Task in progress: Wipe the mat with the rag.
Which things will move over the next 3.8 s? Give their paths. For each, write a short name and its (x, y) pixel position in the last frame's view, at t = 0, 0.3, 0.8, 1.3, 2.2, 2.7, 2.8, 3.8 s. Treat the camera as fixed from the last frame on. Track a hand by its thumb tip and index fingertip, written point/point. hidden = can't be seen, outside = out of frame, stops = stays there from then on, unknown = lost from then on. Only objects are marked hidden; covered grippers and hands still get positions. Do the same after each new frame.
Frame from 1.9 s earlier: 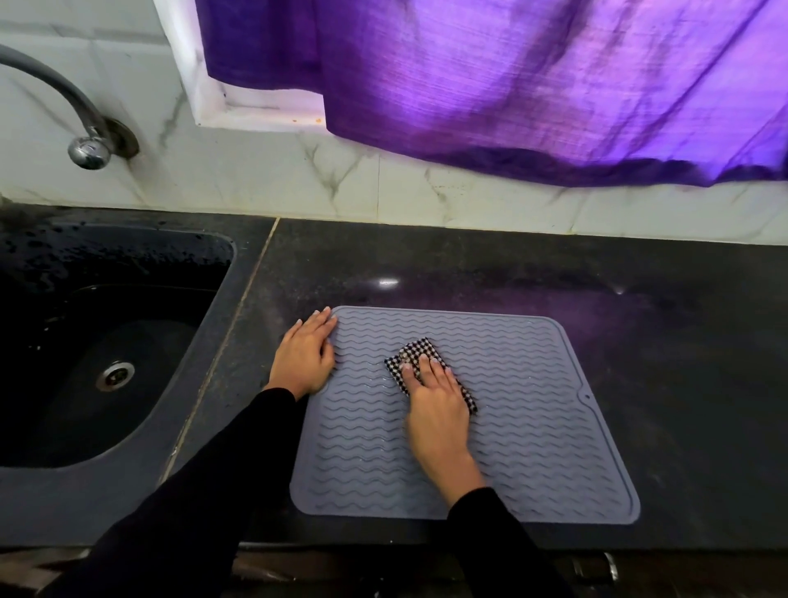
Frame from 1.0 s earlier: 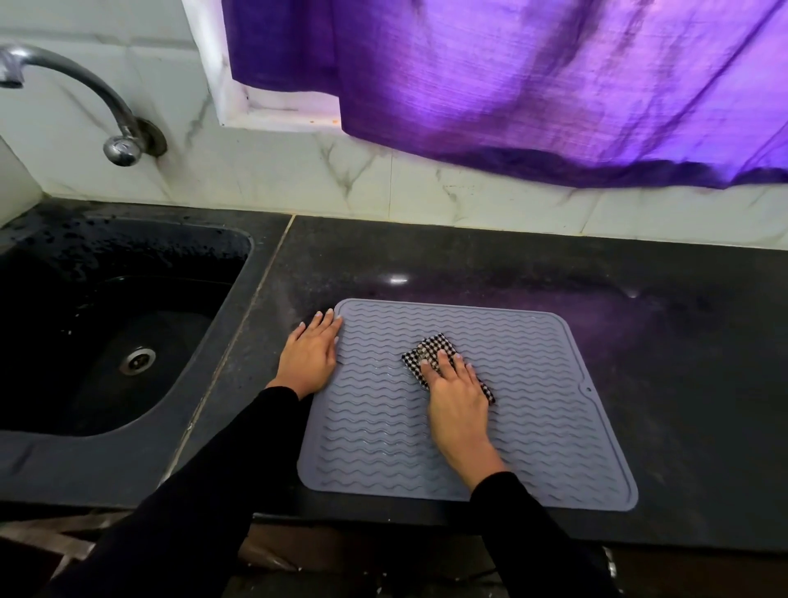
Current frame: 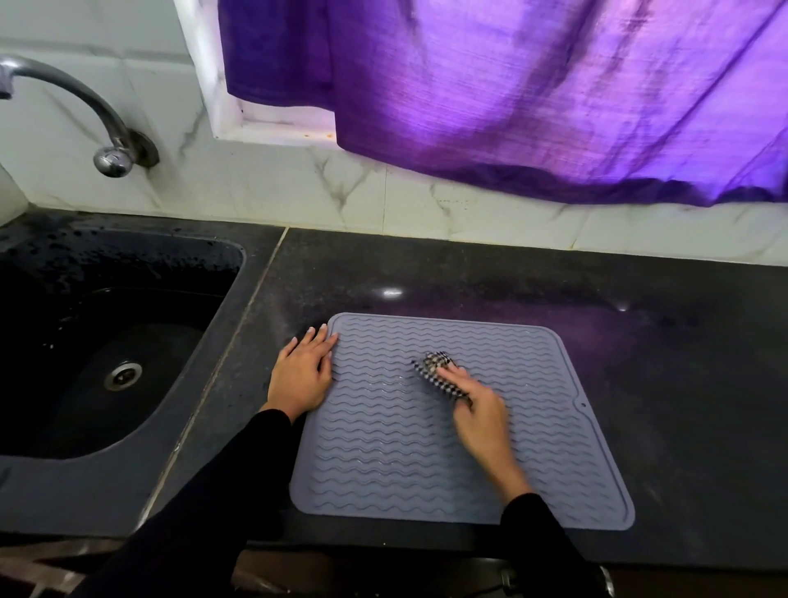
black and white checkered rag: (441, 375) (497, 347) (459, 376) (519, 376) (545, 367) (573, 327) (551, 304) (498, 342)
right hand: (462, 401)/(444, 362) (503, 374)/(505, 335) (469, 405)/(457, 362) (508, 398)/(517, 361) (527, 388)/(541, 357) (586, 317)/(591, 324) (559, 320)/(558, 310) (489, 362)/(493, 328)

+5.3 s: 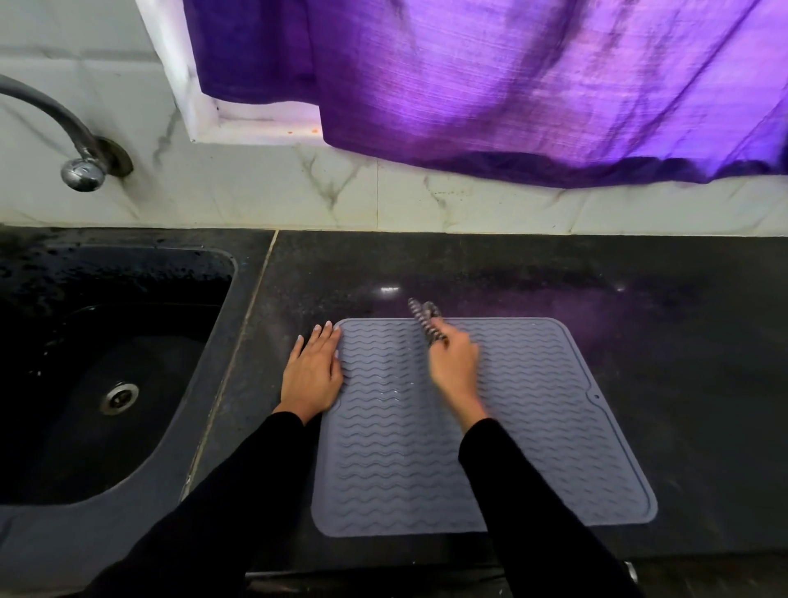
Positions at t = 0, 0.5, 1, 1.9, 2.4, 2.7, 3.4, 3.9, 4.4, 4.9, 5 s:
black and white checkered rag: (427, 322) (410, 336) (386, 374) (388, 402) (380, 449) (397, 460) (396, 467) (469, 428) (452, 455) (473, 442) (471, 438)
left hand: (336, 352)/(335, 327) (335, 347)/(336, 323) (334, 373)/(328, 338) (335, 387)/(331, 355) (331, 404)/(323, 371) (329, 404)/(323, 372) (328, 411)/(322, 379) (330, 405)/(322, 374) (334, 398)/(329, 367) (337, 402)/(329, 369) (337, 403)/(329, 369)
right hand: (437, 342)/(434, 321) (416, 353)/(408, 330) (387, 396)/(375, 354) (395, 433)/(379, 383) (399, 490)/(365, 444) (403, 500)/(382, 481) (413, 500)/(382, 475) (496, 452)/(472, 419) (465, 490)/(437, 447) (463, 495)/(460, 438) (473, 501)/(460, 443)

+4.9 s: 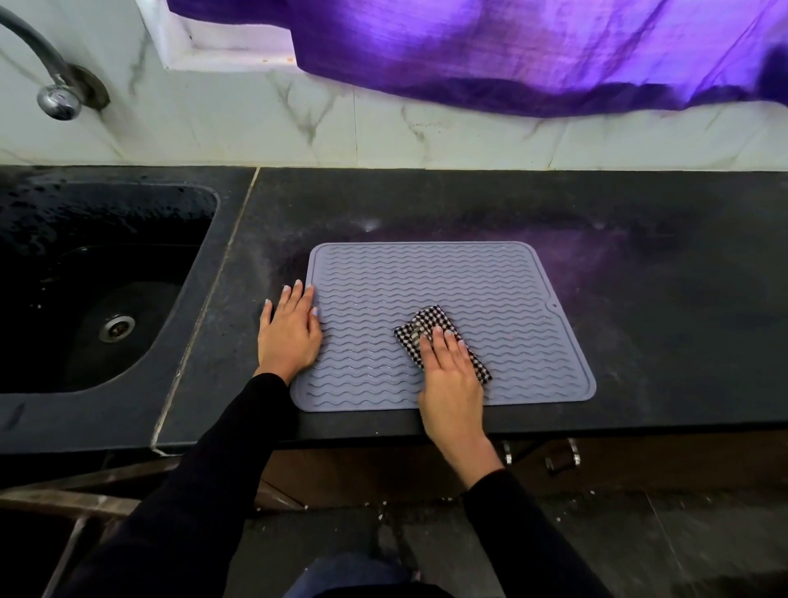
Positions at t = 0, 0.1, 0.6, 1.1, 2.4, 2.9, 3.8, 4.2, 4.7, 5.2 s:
black and white checkered rag: (436, 342) (435, 340) (516, 313) (454, 325) (527, 290) (528, 283) (531, 266) (507, 248) (515, 230) (523, 242)
left hand: (313, 309)/(307, 285) (313, 311)/(306, 285) (313, 310)/(307, 286) (313, 310)/(307, 286) (315, 311)/(309, 286) (315, 312)/(310, 287) (316, 310)/(311, 287) (313, 278)/(306, 257) stops
right hand: (426, 386)/(425, 339) (435, 393)/(425, 344) (519, 333)/(518, 294) (459, 352)/(450, 316) (518, 302)/(525, 291) (530, 283)/(536, 278) (536, 251)/(528, 260) (503, 257)/(502, 243) (525, 237)/(524, 231) (527, 228)/(525, 224)

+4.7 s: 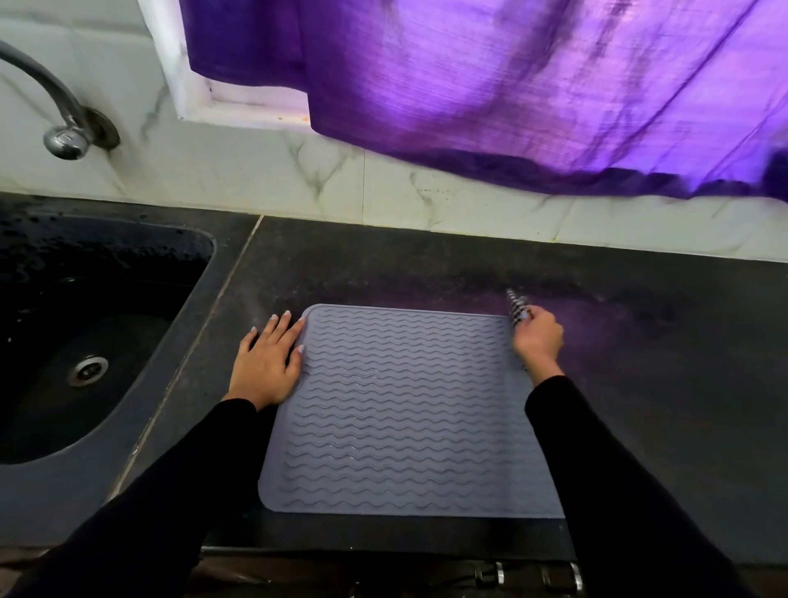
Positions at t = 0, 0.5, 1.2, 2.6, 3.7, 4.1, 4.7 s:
black and white checkered rag: (520, 309) (527, 323) (469, 346) (377, 345) (400, 356) (357, 381) (339, 361)
right hand: (530, 319)/(528, 310) (532, 309)/(529, 303) (490, 373)/(468, 337) (391, 358)/(372, 333) (408, 350)/(398, 345) (361, 406)/(358, 414) (352, 378)/(329, 344)

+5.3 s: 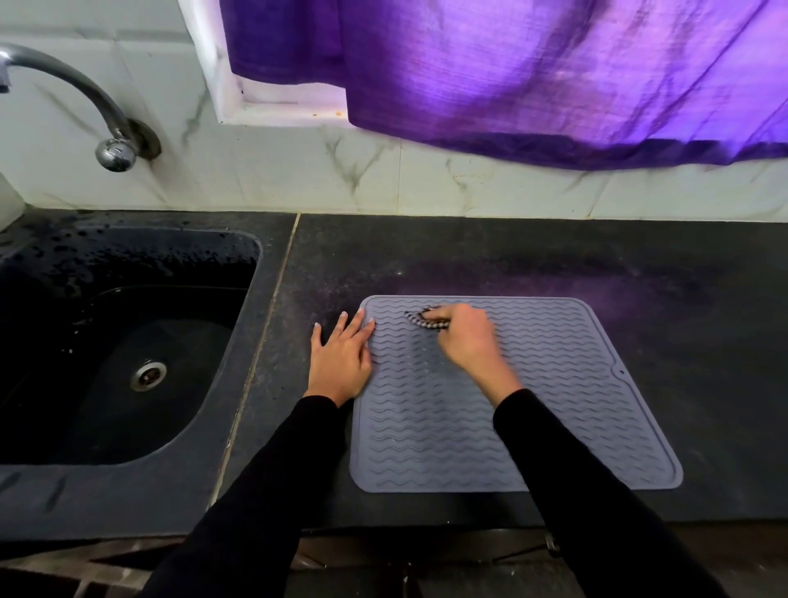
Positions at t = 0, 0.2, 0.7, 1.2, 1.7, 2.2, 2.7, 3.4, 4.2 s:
black and white checkered rag: (430, 319) (406, 345) (466, 348) (418, 328) (459, 325) (465, 382) (452, 383) (500, 376) (447, 363)
left hand: (366, 344)/(371, 318) (365, 342)/(372, 317) (365, 345)/(372, 319) (364, 341)/(370, 317) (363, 341)/(369, 318) (372, 355)/(367, 329) (399, 365)/(400, 348) (434, 391)/(433, 391) (342, 362)/(328, 338)
right hand: (447, 329)/(423, 314) (411, 346)/(397, 341) (467, 339)/(462, 332) (427, 337)/(408, 321) (477, 338)/(455, 319) (470, 401)/(457, 400) (480, 394)/(458, 361) (508, 408)/(500, 368) (475, 387)/(444, 351)

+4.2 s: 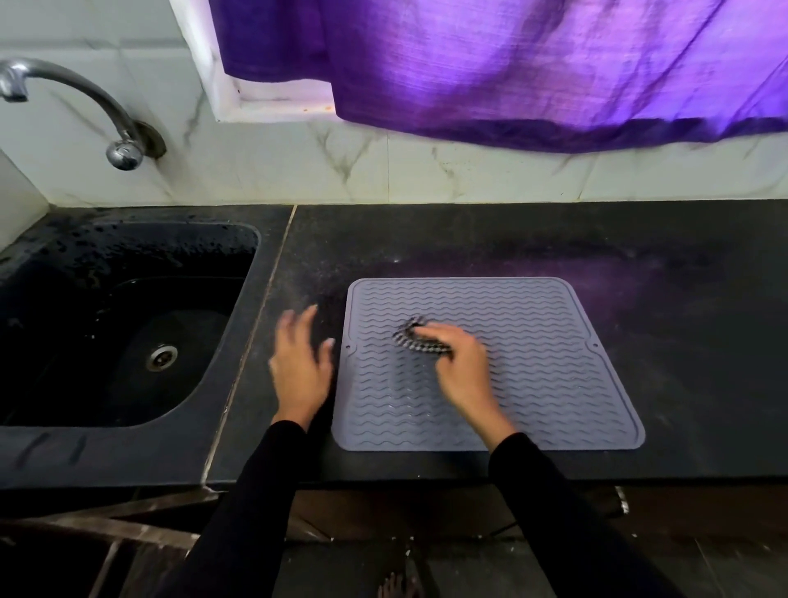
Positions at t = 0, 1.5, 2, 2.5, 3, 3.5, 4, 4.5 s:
black and white checkered rag: (422, 337) (421, 404) (439, 373) (440, 375) (436, 373) (421, 391) (407, 366) (449, 373)
left hand: (327, 337)/(315, 316) (354, 367)/(348, 333) (362, 369)/(349, 338) (431, 489)/(430, 469) (355, 421)/(343, 431) (357, 378)/(358, 342) stops
right hand: (448, 358)/(420, 325) (450, 415)/(411, 400) (457, 400)/(424, 365) (456, 405)/(426, 371) (461, 393)/(430, 363) (441, 431)/(411, 407) (427, 388)/(407, 351) (487, 386)/(446, 362)

